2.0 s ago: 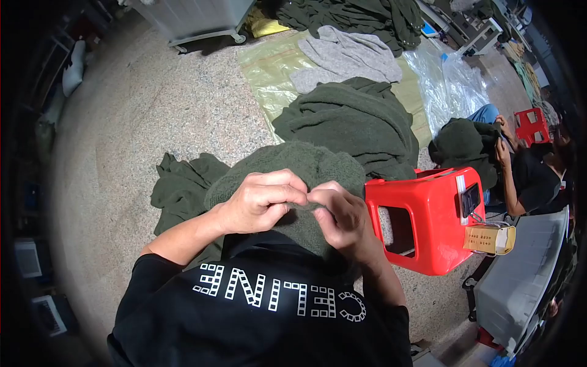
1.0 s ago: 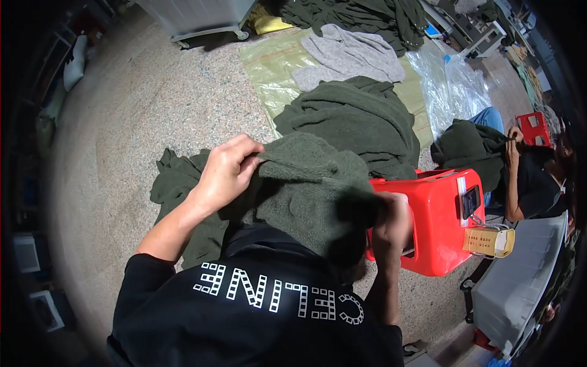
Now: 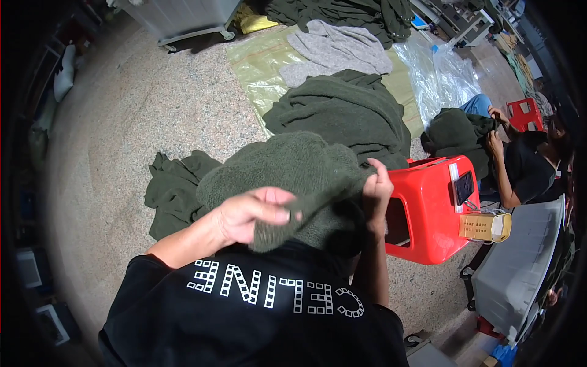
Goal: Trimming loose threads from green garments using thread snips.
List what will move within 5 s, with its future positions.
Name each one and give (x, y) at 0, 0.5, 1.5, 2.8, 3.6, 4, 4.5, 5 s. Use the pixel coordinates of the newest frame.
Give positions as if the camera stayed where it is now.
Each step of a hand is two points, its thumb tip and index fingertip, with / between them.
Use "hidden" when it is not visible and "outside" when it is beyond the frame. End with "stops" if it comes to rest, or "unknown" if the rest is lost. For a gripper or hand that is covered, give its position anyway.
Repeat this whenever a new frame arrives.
dark green knit cardigan: (293, 183) (298, 183) (284, 178) (271, 167) (277, 164) (277, 162) (279, 173) (280, 171)
left hand: (276, 220)/(295, 213) (287, 150)/(293, 149) (292, 187)/(301, 178) (289, 184)/(294, 180) (288, 184)/(293, 177) (288, 187)/(291, 183) (291, 179)/(301, 178) (294, 178)/(297, 182)
right hand: (376, 178)/(373, 161) (361, 192)/(362, 169) (317, 192)/(311, 182) (313, 186)/(306, 173) (316, 189)/(310, 179) (311, 191)/(309, 179) (316, 192)/(313, 182) (316, 192)/(304, 178)

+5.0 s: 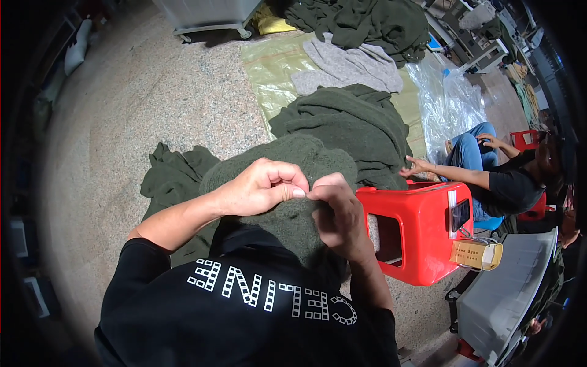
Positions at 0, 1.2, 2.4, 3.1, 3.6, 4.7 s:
left hand: (302, 192)/(305, 196) (307, 185)/(306, 192) (291, 185)/(303, 170) (284, 186)/(293, 176) (286, 178)/(292, 175) (288, 166)/(291, 159)
right hand: (321, 208)/(313, 194) (317, 204)/(311, 197) (306, 194)/(300, 177) (303, 183)/(304, 180) (306, 168)/(306, 168) (308, 176)/(316, 155)

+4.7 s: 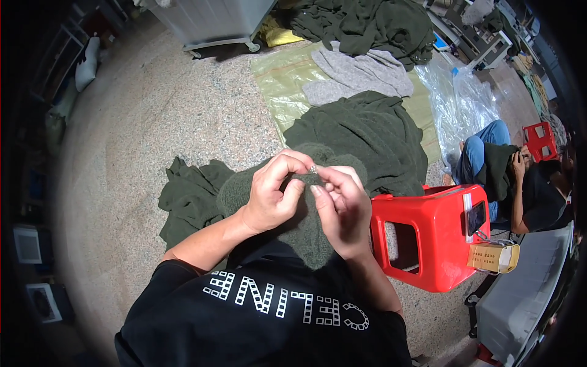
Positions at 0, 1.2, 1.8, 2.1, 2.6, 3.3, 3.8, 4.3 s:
dark green knit cardigan: (298, 193) (296, 192) (290, 206) (289, 209) (304, 214) (143, 161) (156, 275) (156, 275)
dark green knit cardigan: (364, 134) (364, 134) (364, 134) (364, 134) (364, 134) (364, 134) (369, 138) (377, 135)
left hand: (298, 178)/(300, 171) (307, 190)/(313, 182) (268, 222)/(264, 216) (283, 188)/(282, 170) (276, 172)/(291, 158) (73, 224)/(67, 218) (166, 219)/(164, 212) (270, 191)/(273, 177)
right hand: (318, 187)/(325, 166) (318, 208)/(314, 206) (302, 222)/(308, 196) (336, 235)/(331, 220) (329, 216)/(343, 181) (384, 185)/(387, 180) (361, 169)/(361, 171) (362, 160)/(365, 164)

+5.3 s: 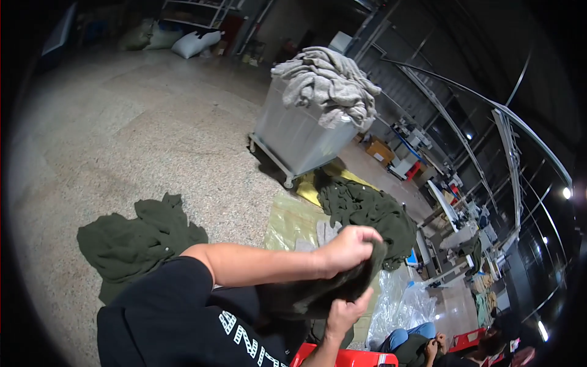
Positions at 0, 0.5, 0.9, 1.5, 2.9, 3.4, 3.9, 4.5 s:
dark green knit cardigan: (316, 289) (304, 318) (278, 319) (282, 290) (288, 303) (295, 312) (285, 316) (282, 318)
left hand: (371, 257)/(381, 254) (347, 291)/(359, 284) (315, 302)/(318, 298) (303, 283)/(301, 286) (248, 234)/(245, 233) (246, 233)/(249, 233) (257, 235)/(256, 238) (273, 270)/(284, 276)
right hand: (342, 292)/(362, 277) (343, 341)/(368, 311) (326, 324)/(331, 312) (309, 311)/(311, 305) (366, 350)/(368, 349) (364, 363)/(367, 360) outside outside

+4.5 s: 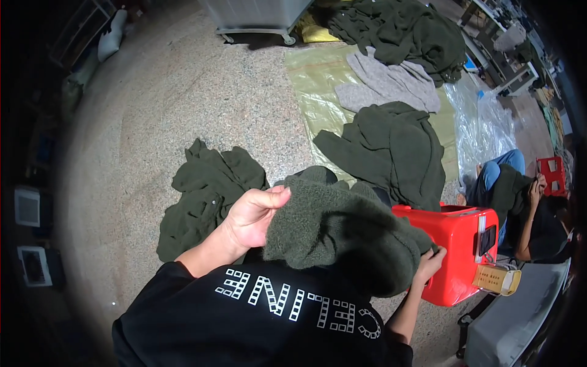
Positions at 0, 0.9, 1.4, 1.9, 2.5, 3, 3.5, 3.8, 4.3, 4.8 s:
dark green knit cardigan: (339, 234) (317, 225) (338, 228) (339, 228) (338, 230) (340, 231) (340, 228) (341, 229) (337, 231) (340, 224)
left hand: (281, 191)/(303, 189) (245, 171)/(263, 167) (356, 192)/(363, 192) (356, 198)/(364, 190) (344, 203)/(359, 193) (331, 206)/(345, 201) (331, 194)/(345, 189) (337, 194)/(351, 190) (342, 199)/(357, 192) (332, 187)/(333, 183)
right hand: (431, 251)/(437, 249) (414, 259)/(417, 258) (362, 221)/(362, 206) (367, 214)/(368, 202) (362, 215)/(364, 208) (354, 219)/(357, 205) (351, 205)/(352, 195) (358, 200)/(361, 192) (367, 209)/(369, 199) (404, 212)/(400, 197)

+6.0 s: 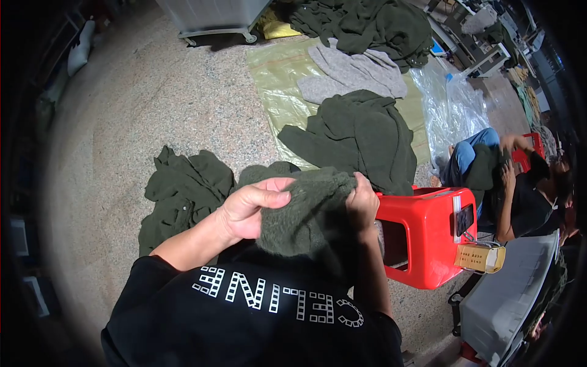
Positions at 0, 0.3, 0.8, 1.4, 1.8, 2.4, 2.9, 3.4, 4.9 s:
dark green knit cardigan: (307, 216) (305, 216) (306, 215) (305, 218) (297, 208) (296, 222) (296, 225) (297, 222) (296, 219)
left hand: (278, 197)/(312, 189) (289, 187)/(306, 179) (283, 175)/(291, 166) (273, 218)/(294, 212) (255, 148)/(265, 150) (309, 190)/(315, 187) (302, 200)/(305, 189) (289, 203)/(299, 201) (296, 200)/(311, 187)
right hand: (357, 190)/(357, 175) (361, 191)/(363, 177) (361, 194)/(363, 179) (343, 189)/(347, 180) (358, 196)/(359, 176) (324, 213)/(321, 201) (318, 216)/(314, 202) (315, 220)/(309, 201) (326, 207)/(325, 195)

